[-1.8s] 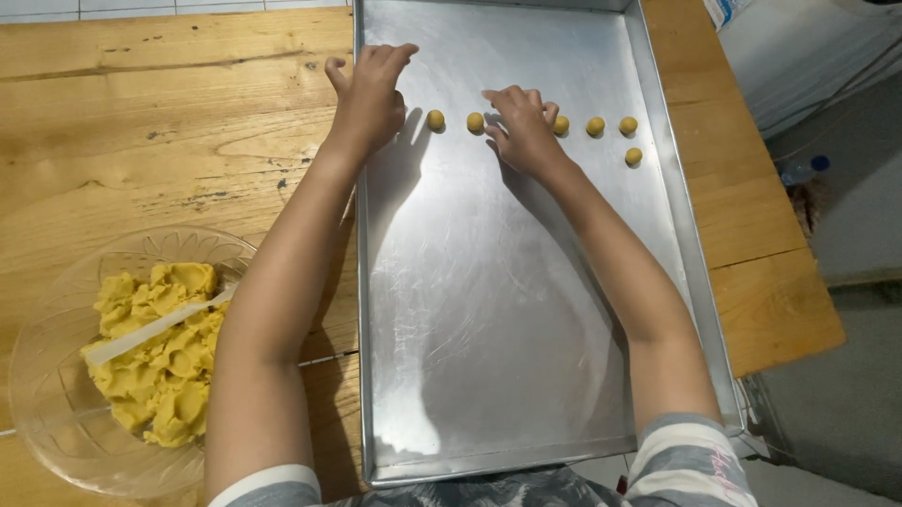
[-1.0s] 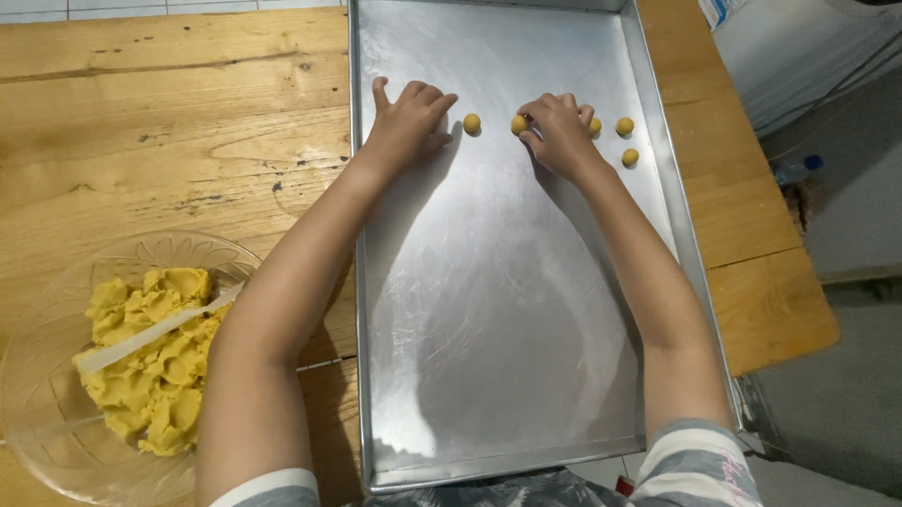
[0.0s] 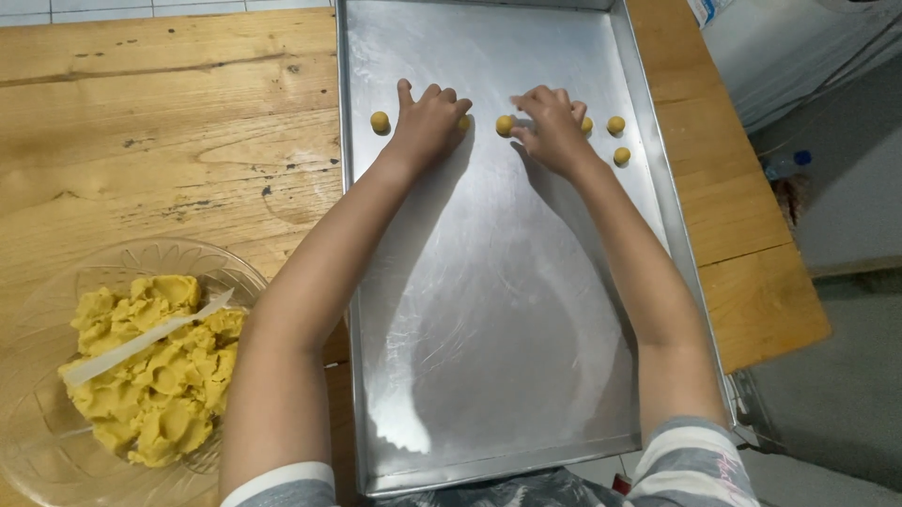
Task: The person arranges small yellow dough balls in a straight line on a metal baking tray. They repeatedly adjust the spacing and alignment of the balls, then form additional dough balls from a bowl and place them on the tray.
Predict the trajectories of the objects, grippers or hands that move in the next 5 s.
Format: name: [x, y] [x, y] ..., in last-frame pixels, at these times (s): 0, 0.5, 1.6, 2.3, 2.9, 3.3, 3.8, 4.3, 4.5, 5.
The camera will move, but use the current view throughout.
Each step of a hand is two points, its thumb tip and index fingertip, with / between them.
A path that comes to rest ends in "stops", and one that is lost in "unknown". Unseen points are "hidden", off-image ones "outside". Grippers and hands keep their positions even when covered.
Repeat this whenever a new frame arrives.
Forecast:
yellow dough ball: hidden [548, 128] [546, 130] [546, 130] [548, 128] [550, 130] [549, 127] [552, 121] [552, 119] [562, 114]
yellow dough ball: [585, 125] [585, 125] [585, 125] [583, 129] [584, 128] [584, 128] [592, 124] [613, 117] stops
left hand: [450, 121]/[457, 118] [461, 137]/[470, 109] [497, 138]/[497, 115] [484, 119]/[485, 126] [540, 140]/[539, 116] [528, 121]/[532, 128] [528, 126]/[526, 129] [517, 121]/[529, 125] [517, 120]/[527, 126] [500, 97]/[516, 67]
right hand: [511, 131]/[507, 104] [554, 140]/[545, 125] [614, 118]/[599, 100] [590, 132]/[584, 120] [626, 124]/[614, 100] [612, 137]/[609, 114] [585, 135]/[588, 123] [655, 93]/[641, 82] [646, 106]/[627, 96] [646, 106]/[637, 96]

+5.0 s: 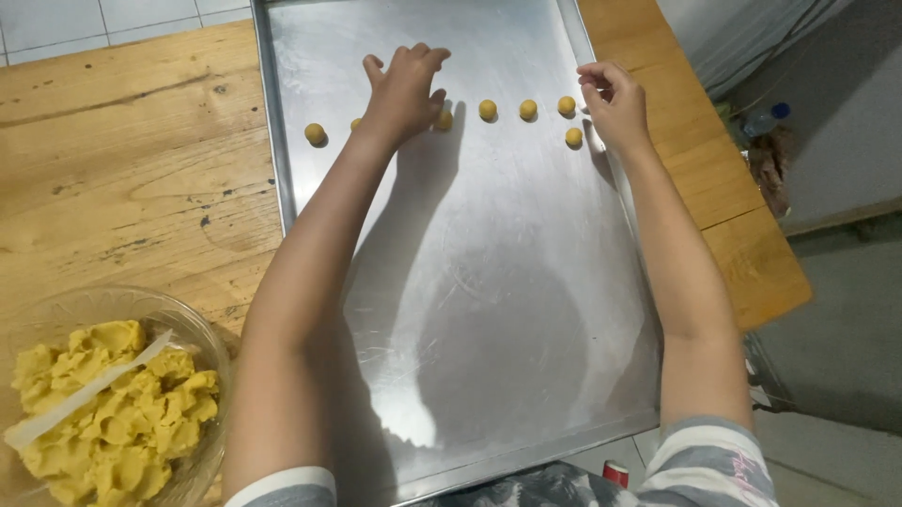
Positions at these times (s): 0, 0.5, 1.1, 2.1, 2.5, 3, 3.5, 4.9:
metal baking tray: [479, 230] [479, 230] [479, 230] [503, 184] [493, 176] [479, 207] [484, 200] [484, 200]
yellow dough ball: [488, 110] [488, 110] [488, 110] [488, 110] [488, 110] [488, 110] [488, 110] [416, 154]
left hand: [435, 93]/[447, 59] [425, 106]/[435, 118] [393, 103]/[384, 56] [307, 225]/[309, 174] [354, 288]/[370, 281] [389, 371]/[396, 360] [400, 156]/[403, 142] [402, 162]/[412, 152]
right hand: [586, 84]/[575, 75] [584, 84]/[574, 74] [355, 485]/[334, 440] [560, 425]/[491, 409] [612, 348]/[598, 312] [615, 364]/[600, 332] [450, 178]/[439, 151] [451, 180]/[436, 151]

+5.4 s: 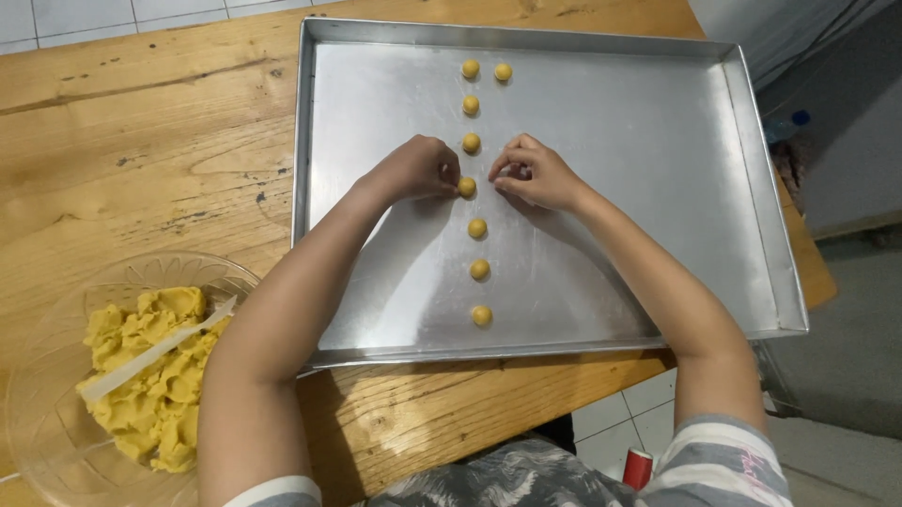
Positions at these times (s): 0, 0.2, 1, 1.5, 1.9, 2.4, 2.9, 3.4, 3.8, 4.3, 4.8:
left hand: [449, 196]/[456, 187] [454, 193]/[458, 186] [440, 221]/[448, 212] [456, 238]/[460, 229] [454, 235]/[457, 231] [452, 235]/[457, 230] [450, 266]/[455, 258] [467, 241]/[459, 218] [461, 236]/[461, 217] [444, 214]/[455, 195] [443, 218]/[457, 192]
right hand: [497, 183]/[491, 175] [491, 193]/[487, 183] [506, 207]/[501, 198] [484, 236]/[484, 224] [482, 237]/[483, 225] [482, 238]/[481, 224] [491, 275]/[488, 264] [486, 278]/[482, 263] [485, 279]/[482, 266] [494, 227]/[486, 193] [489, 229]/[479, 191]

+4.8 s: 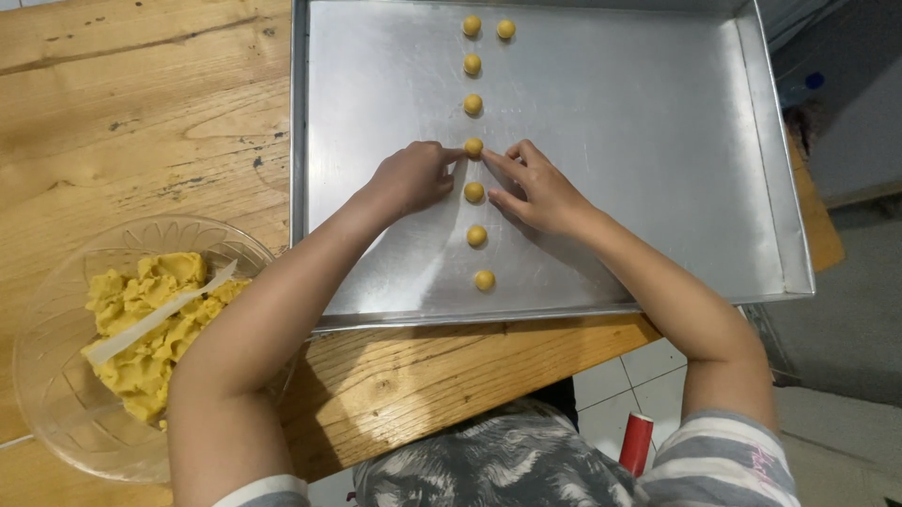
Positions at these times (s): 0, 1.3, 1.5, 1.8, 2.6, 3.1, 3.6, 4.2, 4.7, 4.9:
left hand: [446, 182]/[459, 155] [457, 194]/[458, 187] [451, 194]/[456, 188] [446, 229]/[453, 222] [453, 238]/[459, 235] [455, 236]/[461, 233] [453, 231]/[458, 228] stops
right hand: [492, 194]/[482, 154] [486, 195]/[487, 182] [488, 196]/[489, 182] [490, 244]/[489, 226] [498, 253]/[497, 237] [497, 290]/[488, 272] [492, 293]/[487, 278] [489, 298]/[477, 271] stops

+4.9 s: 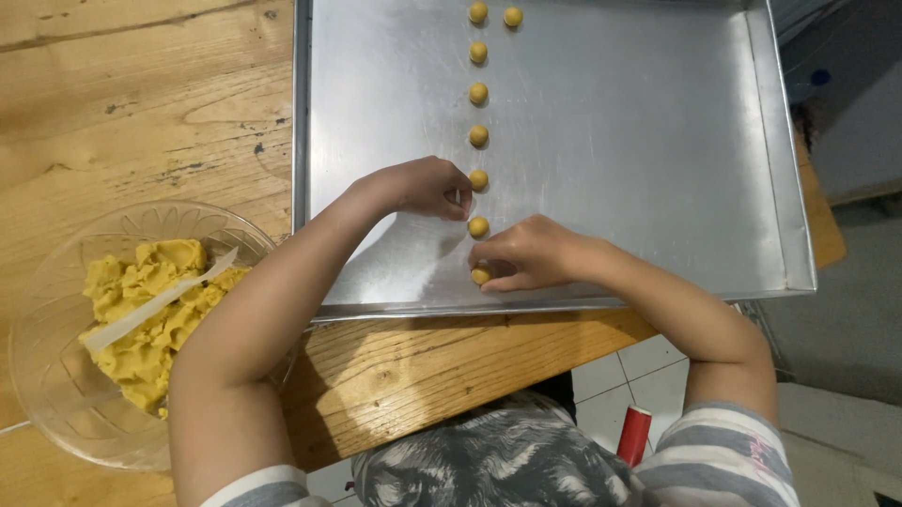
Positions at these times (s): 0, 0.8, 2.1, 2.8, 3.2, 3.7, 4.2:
metal baking tray: [541, 137] [541, 137] [560, 157] [561, 165] [564, 168] [559, 163] [556, 159]
yellow dough ball: [481, 276] [397, 74] stops
yellow dough ball: [513, 17] [513, 17] [513, 17] [513, 17] [513, 17] [513, 17] [646, 49]
left hand: [461, 218]/[462, 215] [427, 321]/[425, 317] [429, 203]/[395, 202] [409, 208]/[389, 188] [416, 208]/[395, 187] [408, 203]/[393, 175] [405, 200]/[387, 174]
right hand: [488, 289]/[479, 267] [683, 265]/[686, 253] [476, 388]/[473, 338] [518, 407]/[467, 387] [530, 416]/[483, 401] [646, 58]/[656, 41] [635, 44]/[634, 39]

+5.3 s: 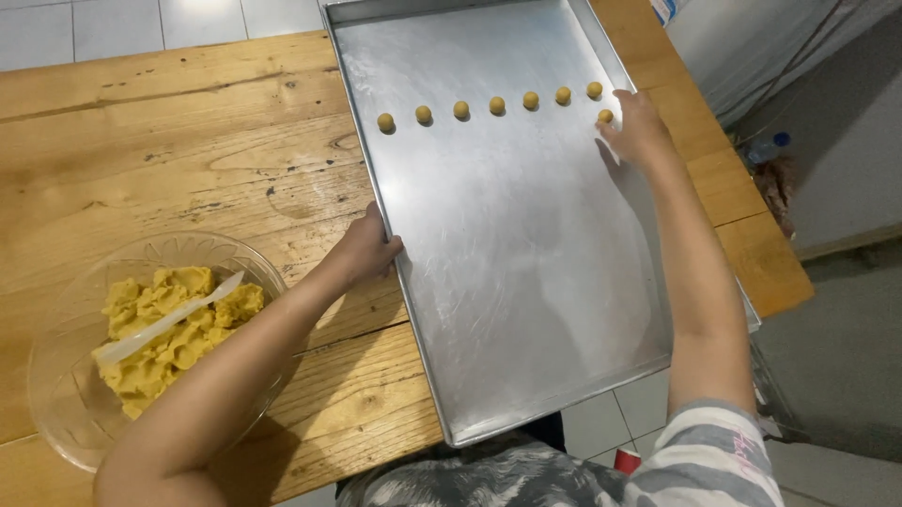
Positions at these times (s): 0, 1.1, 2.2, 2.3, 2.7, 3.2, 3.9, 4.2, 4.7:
glass bowl of yellow dough: [163, 353] [163, 353] [297, 297] [304, 296] [327, 289] [340, 293] stops
white plastic spatula: [171, 320] [171, 320] [171, 320] [171, 320] [171, 320] [171, 320] [171, 320] [301, 313] [213, 257]
left hand: [397, 240]/[390, 217] [182, 276]/[156, 221] [178, 298]/[167, 269] [190, 294]/[180, 263] [225, 283]/[215, 252] [238, 282]/[228, 253] [245, 280]/[212, 245] [329, 287]/[318, 267] [317, 225]/[307, 232]
right hand: [599, 120]/[617, 94] [463, 177]/[444, 142] [434, 335]/[399, 299] [476, 404]/[459, 346] [551, 418]/[536, 421] [572, 423]/[547, 422] [539, 439]/[528, 396] [502, 375]/[489, 349] [404, 271]/[393, 265]

